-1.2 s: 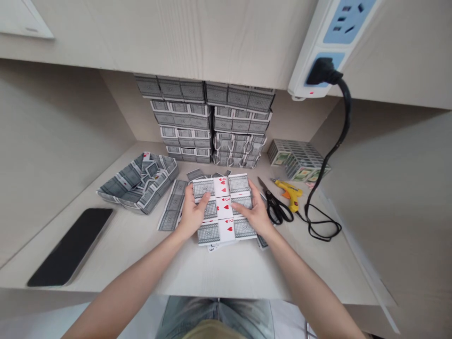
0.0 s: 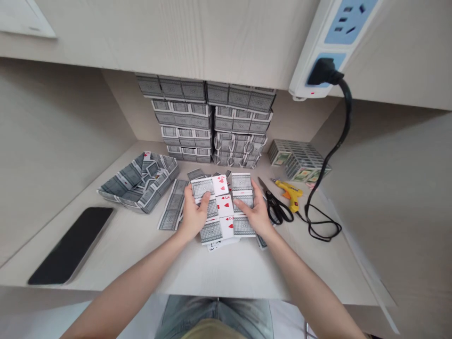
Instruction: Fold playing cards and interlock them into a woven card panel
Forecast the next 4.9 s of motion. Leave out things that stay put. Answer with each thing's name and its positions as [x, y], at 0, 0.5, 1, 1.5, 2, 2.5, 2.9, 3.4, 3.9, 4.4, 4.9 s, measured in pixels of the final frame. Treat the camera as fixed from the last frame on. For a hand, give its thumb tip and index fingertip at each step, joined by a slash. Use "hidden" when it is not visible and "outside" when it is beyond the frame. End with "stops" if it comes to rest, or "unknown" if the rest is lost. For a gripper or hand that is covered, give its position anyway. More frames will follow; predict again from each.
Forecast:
gray folded card strip: [243, 204] [244, 203] [243, 202] [243, 202] [242, 202] [243, 202] [242, 204] [245, 210] [246, 213] stops
left hand: [208, 194]/[199, 186] [208, 194]/[198, 186] [208, 196]/[197, 187] [208, 198]/[195, 188] [208, 197]/[198, 188] [209, 196]/[199, 188] [210, 196]/[201, 187] [213, 198]/[205, 190] [214, 199]/[206, 192] [214, 199]/[207, 192] [215, 200]/[210, 191]
right hand: [237, 200]/[250, 178] [238, 201]/[253, 177] [238, 201]/[251, 180] [235, 202]/[250, 179] [234, 205]/[249, 179] [234, 205]/[248, 179] [241, 199]/[249, 180] [243, 196]/[246, 184] [246, 194]/[244, 190] [244, 194]/[242, 189] [246, 195]/[254, 177]

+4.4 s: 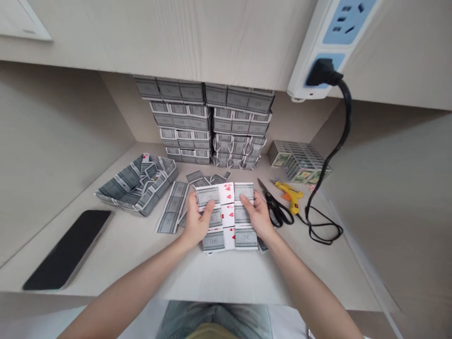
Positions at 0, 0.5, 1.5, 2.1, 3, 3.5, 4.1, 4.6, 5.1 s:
woven playing card panel: [216, 217] [217, 217] [216, 226] [216, 227] [216, 224] [222, 218] [229, 201] [222, 211] [222, 214]
gray folded card strip: [245, 216] [245, 216] [240, 223] [239, 224] [238, 222] [234, 218] hidden hidden hidden
left hand: [213, 202]/[206, 194] [214, 203]/[209, 194] [213, 199]/[217, 193] [211, 198]/[215, 195] [212, 199]/[212, 193] [209, 195]/[208, 190] [199, 189]/[200, 184] [210, 195]/[205, 186] [218, 205]/[207, 194]
right hand: [244, 197]/[242, 191] [245, 198]/[254, 179] [240, 203]/[243, 186] [237, 205]/[240, 187] [240, 202]/[243, 187] [240, 200]/[239, 185] [254, 192]/[249, 190] [248, 196]/[247, 190] [243, 201]/[246, 192]

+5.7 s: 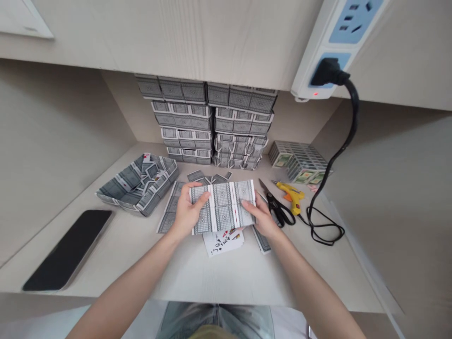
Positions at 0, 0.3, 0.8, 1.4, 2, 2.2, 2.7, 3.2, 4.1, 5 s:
woven playing card panel: [222, 206] [226, 189] [221, 207] [223, 218] [226, 220] [228, 217] [222, 219] [224, 225] [230, 199] [226, 199]
left hand: [208, 194]/[201, 186] [191, 184]/[193, 174] [209, 195]/[206, 186] [212, 200]/[210, 185] [224, 206]/[213, 191] [221, 202]/[215, 190] [217, 203]/[214, 192] [221, 208]/[218, 197] [221, 203]/[218, 200] [209, 193]/[225, 193]
right hand: [243, 204]/[242, 193] [241, 208]/[233, 202] [239, 205]/[241, 187] [236, 205]/[244, 186] [236, 208]/[247, 186] [245, 201]/[243, 187] [236, 209]/[233, 216] [228, 215]/[227, 210] [237, 204]/[238, 194] [240, 215]/[227, 206]

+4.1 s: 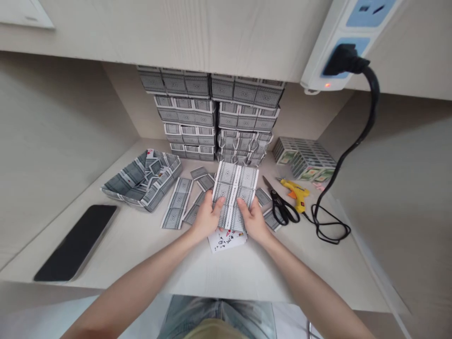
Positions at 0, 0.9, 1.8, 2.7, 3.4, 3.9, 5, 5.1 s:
woven playing card panel: [234, 196] [230, 195] [230, 204] [230, 208] [230, 207] [209, 178] stops
left hand: [224, 200]/[221, 197] [212, 189]/[228, 190] [224, 201]/[224, 195] [225, 203]/[223, 195] [226, 203]/[222, 194] [195, 181]/[191, 170] [195, 181]/[182, 178] [195, 181]/[182, 177]
right hand: [240, 201]/[241, 191] [243, 212]/[231, 202] [247, 199]/[246, 192] [244, 201]/[246, 192] [244, 201]/[246, 192] [240, 206]/[241, 200] [254, 195]/[254, 186] [255, 195]/[252, 185]

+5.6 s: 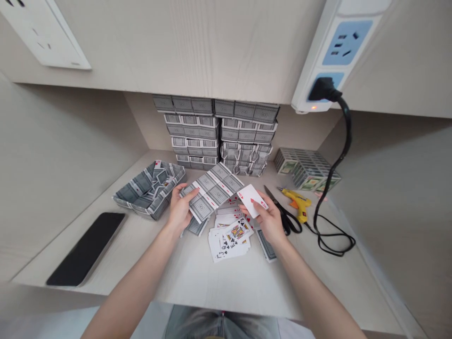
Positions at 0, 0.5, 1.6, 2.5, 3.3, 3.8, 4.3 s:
woven playing card panel: [211, 191] [223, 192] [212, 229] [211, 227] [213, 233] stops
red ace playing card: [252, 201] [258, 199] [246, 212] [245, 212] [248, 214] stops
left hand: [200, 190]/[188, 185] [209, 197]/[208, 190] [218, 209]/[217, 204] [217, 208]/[216, 204] [220, 212]/[220, 208] stops
right hand: [255, 203]/[255, 193] [259, 200]/[257, 191] [245, 212]/[244, 207] [245, 212]/[240, 203] [246, 213]/[241, 206] [244, 212]/[240, 205] [245, 215]/[243, 209]

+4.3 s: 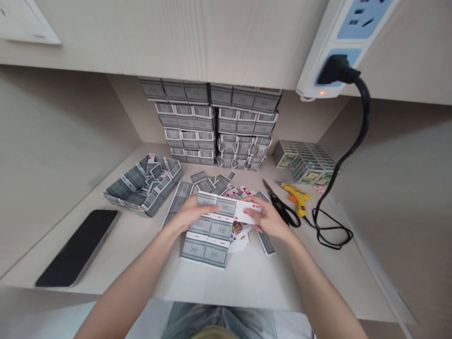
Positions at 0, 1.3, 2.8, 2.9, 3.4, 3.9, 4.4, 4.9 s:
woven playing card panel: [210, 230] [218, 227] [217, 230] [217, 230] [218, 232] stops
left hand: [219, 209]/[218, 203] [219, 208]/[222, 204] [221, 210]/[224, 204] stops
right hand: [244, 211]/[241, 205] [245, 205]/[249, 199] [243, 206]/[247, 211] [242, 207]/[246, 212] [240, 207]/[244, 213] [239, 207]/[243, 212] [239, 205]/[241, 212] [240, 207]/[241, 209]

